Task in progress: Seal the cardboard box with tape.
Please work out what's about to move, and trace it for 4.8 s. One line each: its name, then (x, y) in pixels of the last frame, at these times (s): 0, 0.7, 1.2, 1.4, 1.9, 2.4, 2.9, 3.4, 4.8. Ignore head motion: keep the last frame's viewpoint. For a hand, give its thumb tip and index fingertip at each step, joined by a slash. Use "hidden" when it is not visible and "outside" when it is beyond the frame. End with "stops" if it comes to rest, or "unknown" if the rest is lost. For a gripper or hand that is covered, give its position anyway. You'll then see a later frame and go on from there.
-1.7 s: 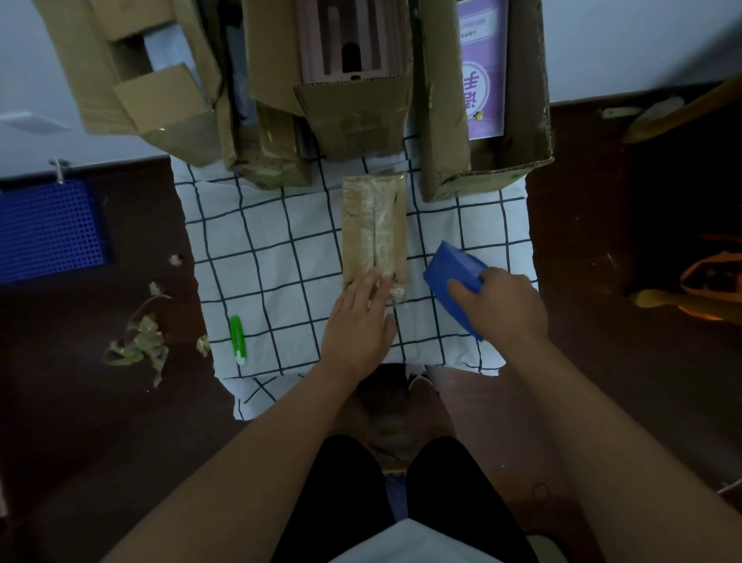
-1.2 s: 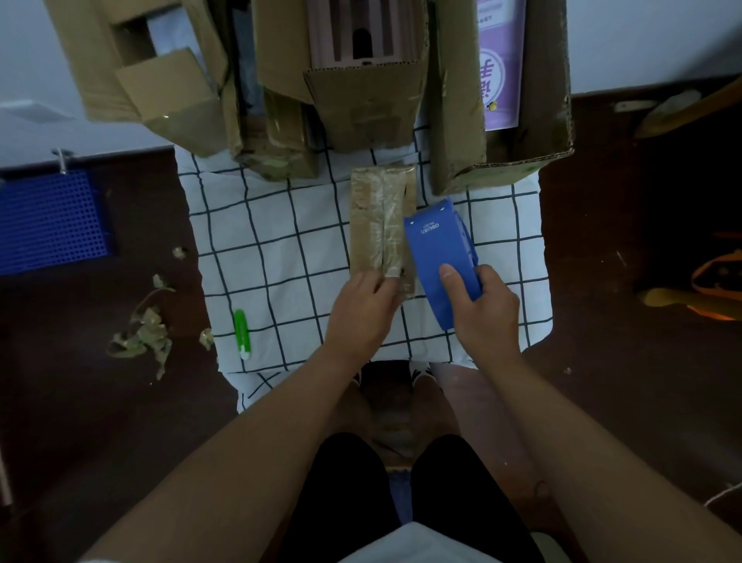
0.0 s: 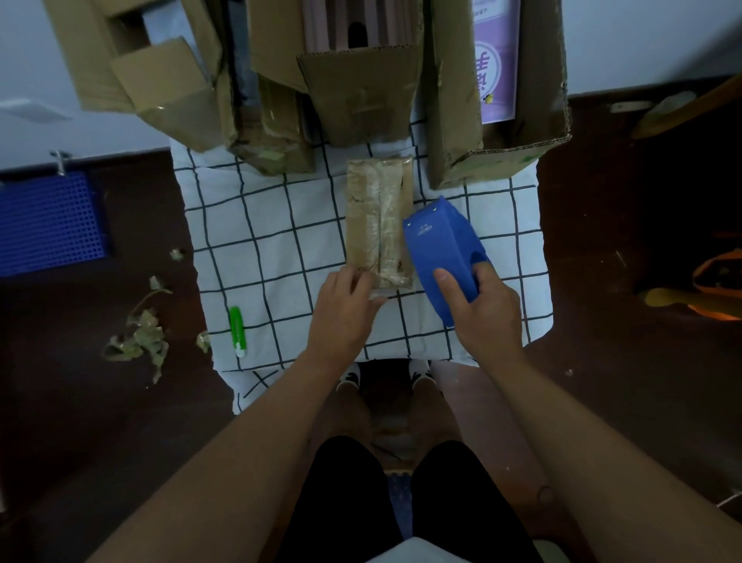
blue tape dispenser: (445, 258) (417, 259) (427, 258) (456, 261) (461, 268) (445, 294) (429, 328) (438, 348) (510, 262)
small taped cardboard box: (379, 224) (379, 224) (379, 224) (380, 224) (365, 253) (338, 277) (331, 279) stops
left hand: (378, 298)/(366, 285) (349, 289)/(353, 286) (356, 299)/(347, 270) (406, 277)/(356, 235) (363, 313)/(343, 220) (345, 294)/(344, 235) (371, 256)/(395, 273) (368, 297)/(378, 298) (381, 333)/(379, 335)
right hand: (437, 273)/(460, 290) (396, 285)/(424, 287) (417, 275)/(443, 291) (442, 280)/(467, 298) (447, 287)/(469, 303) (444, 307)/(459, 318) (434, 336)/(462, 352) (454, 358)/(464, 366) (470, 274)/(531, 234)

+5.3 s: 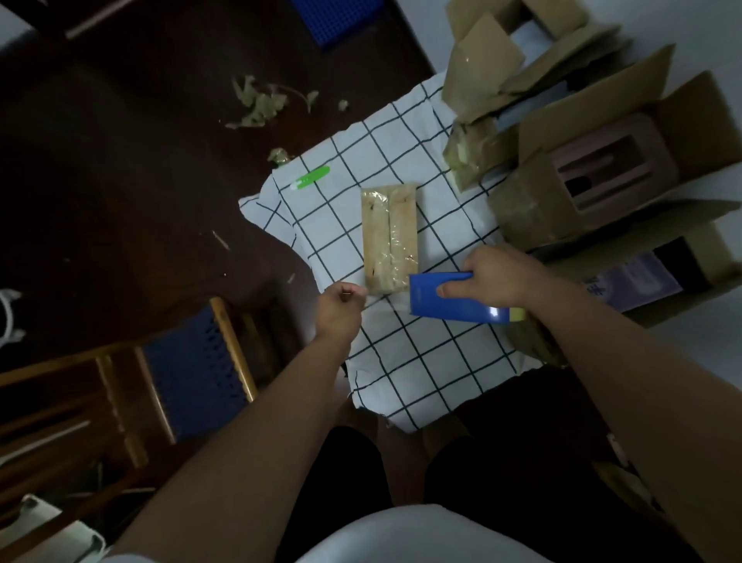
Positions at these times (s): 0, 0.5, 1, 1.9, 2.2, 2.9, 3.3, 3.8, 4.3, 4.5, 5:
blue tape dispenser: (460, 297) (451, 292) (448, 294) (450, 296) (455, 295) (444, 285) (465, 276) (439, 292) (439, 262) (437, 267) (445, 249)
left hand: (361, 294)/(365, 294) (365, 286)/(357, 288) (366, 284)/(364, 290) (396, 334)/(397, 284) (398, 328)/(398, 278) (381, 322)/(385, 271) (386, 322)/(390, 272) (397, 324)/(391, 271) (387, 321)/(384, 278) (388, 319)/(387, 270) (360, 296)/(375, 257)
right hand: (437, 290)/(483, 287) (426, 285)/(467, 279) (423, 285)/(460, 284) (429, 290)/(462, 290) (435, 288)/(468, 288) (426, 280)/(462, 278) (442, 271)/(478, 265) (423, 277)/(439, 278) (436, 260)/(453, 284) (432, 265)/(447, 288) (421, 244)/(436, 267)

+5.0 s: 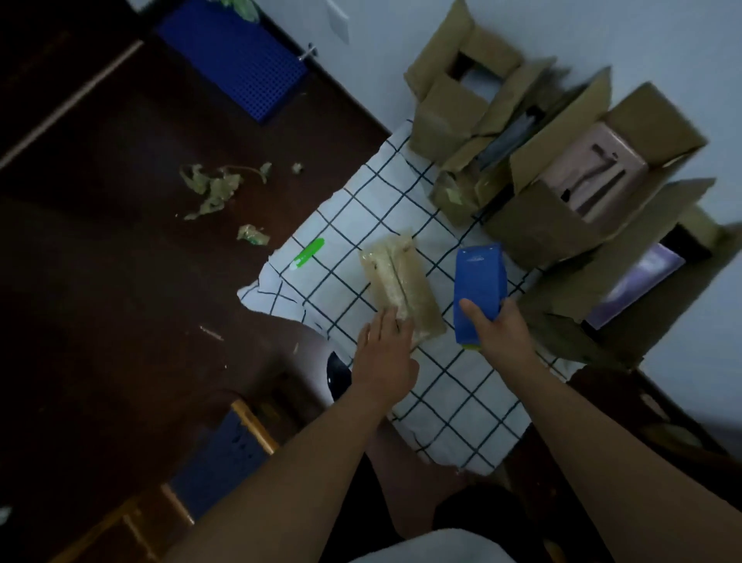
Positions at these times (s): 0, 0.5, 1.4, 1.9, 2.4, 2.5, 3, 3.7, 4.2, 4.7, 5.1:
blue tape dispenser: (480, 293) (489, 320) (498, 314) (483, 296) (452, 361) (452, 375) (446, 396) (448, 399) (447, 399) (440, 393) (414, 350)
left hand: (409, 361)/(408, 317) (393, 358)/(407, 314) (423, 304)/(416, 295) (426, 298)/(427, 279) (394, 346)/(411, 315) (393, 344)/(409, 318) (401, 355)/(409, 339) (408, 357)/(400, 350) (409, 353)/(401, 351) (400, 361)/(407, 345) (376, 333)/(387, 321)
right hand: (460, 296)/(473, 310) (468, 327)/(486, 342) (478, 322)/(493, 333) (467, 302)/(483, 311) (433, 359)/(452, 369) (434, 374)/(451, 385) (426, 393)/(444, 402) (428, 395)/(443, 406) (427, 396)/(443, 405) (416, 387)/(435, 397) (395, 354)/(417, 362)

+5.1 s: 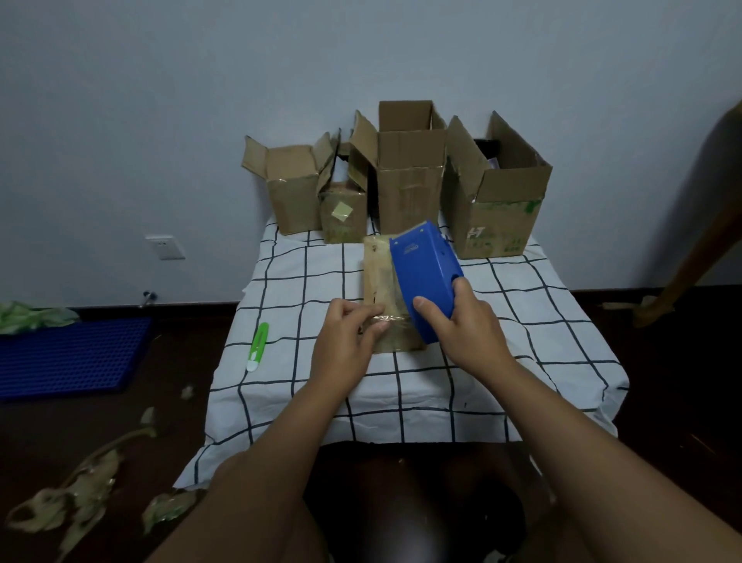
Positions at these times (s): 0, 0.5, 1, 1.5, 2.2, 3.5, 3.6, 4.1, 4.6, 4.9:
blue tape dispenser: (427, 279) (428, 284) (427, 285) (511, 257) (513, 266) (457, 296) stops
small taped cardboard box: (394, 291) (394, 291) (394, 291) (396, 287) (400, 317) (406, 301) stops
left hand: (383, 322)/(382, 305) (366, 327)/(363, 321) (360, 329)/(366, 331) (441, 297)/(400, 278) (426, 329)/(404, 297) (420, 339)/(414, 325) (426, 337)/(413, 330) (389, 343)/(382, 322) (392, 337)/(382, 333) (398, 338)/(384, 334)
right hand: (417, 299)/(442, 296) (418, 306)/(443, 302) (417, 307)/(442, 300) (492, 269)/(506, 273) (495, 278)/(509, 283) (450, 307)/(463, 311) stops

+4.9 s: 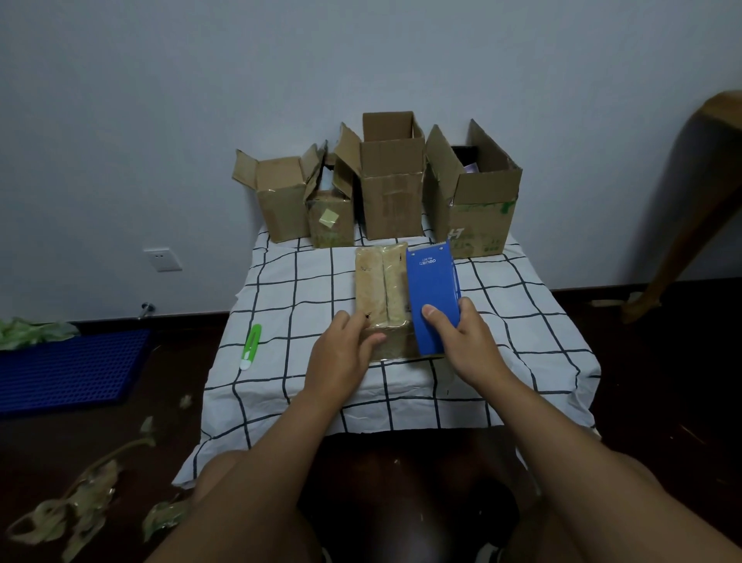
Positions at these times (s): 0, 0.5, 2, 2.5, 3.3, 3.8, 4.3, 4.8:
blue tape dispenser: (434, 296) (434, 294) (478, 290) (470, 276) (361, 220) (341, 220) (332, 220) (285, 126)
small taped cardboard box: (386, 300) (386, 300) (386, 300) (371, 292) (279, 255) stops
left hand: (379, 333)/(367, 330) (364, 334)/(366, 325) (418, 326)/(414, 325) (392, 339)/(394, 318) (286, 281)/(290, 266) (289, 241)/(283, 225) (289, 243)/(283, 228) (196, 175)/(192, 158)
right hand: (427, 304)/(437, 307) (428, 300)/(436, 304) (467, 299)/(478, 304) (456, 283)/(467, 289) (349, 228)/(364, 233) (329, 231)/(349, 232) (317, 232)/(341, 234) (262, 137)/(294, 148)

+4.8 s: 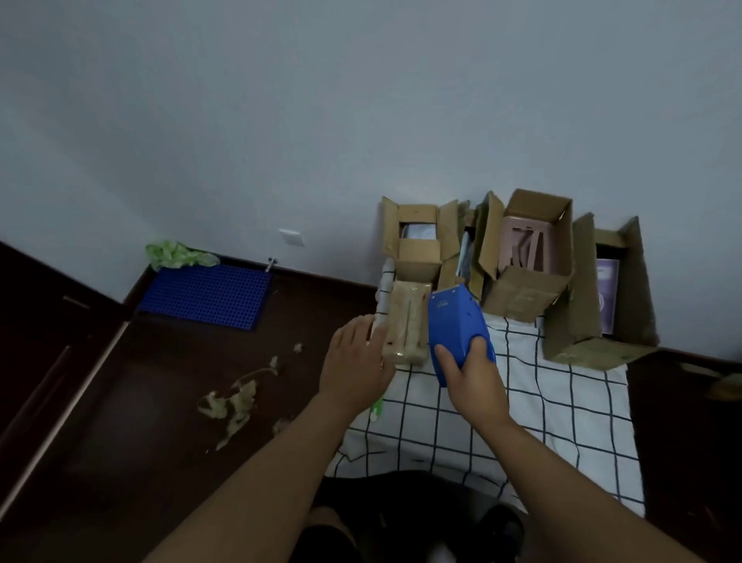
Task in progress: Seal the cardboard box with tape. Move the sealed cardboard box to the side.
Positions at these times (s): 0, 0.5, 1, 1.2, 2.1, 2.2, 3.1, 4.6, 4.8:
blue tape dispenser: (459, 333) (421, 314) (441, 266) (435, 260) (428, 272) (427, 270) (450, 253) (598, 429) (586, 428)
small open cardboard box with white contents: (419, 239) (419, 239) (419, 239) (419, 239) (422, 242) (421, 241) (413, 220) (520, 396) (509, 392)
left hand: (387, 363)/(381, 331) (361, 305)/(368, 277) (382, 254)/(389, 236) (385, 251)/(397, 232) (386, 250)/(408, 252) (382, 248)/(404, 251) (419, 229)/(430, 224) (508, 461)/(522, 440) (486, 458)/(500, 442)
right hand: (441, 347)/(462, 354) (405, 319)/(421, 336) (422, 268)/(435, 284) (418, 259)/(430, 275) (411, 269)/(417, 285) (411, 267)/(417, 283) (436, 254)/(443, 276) (580, 438)/(596, 453) (569, 439)/(586, 452)

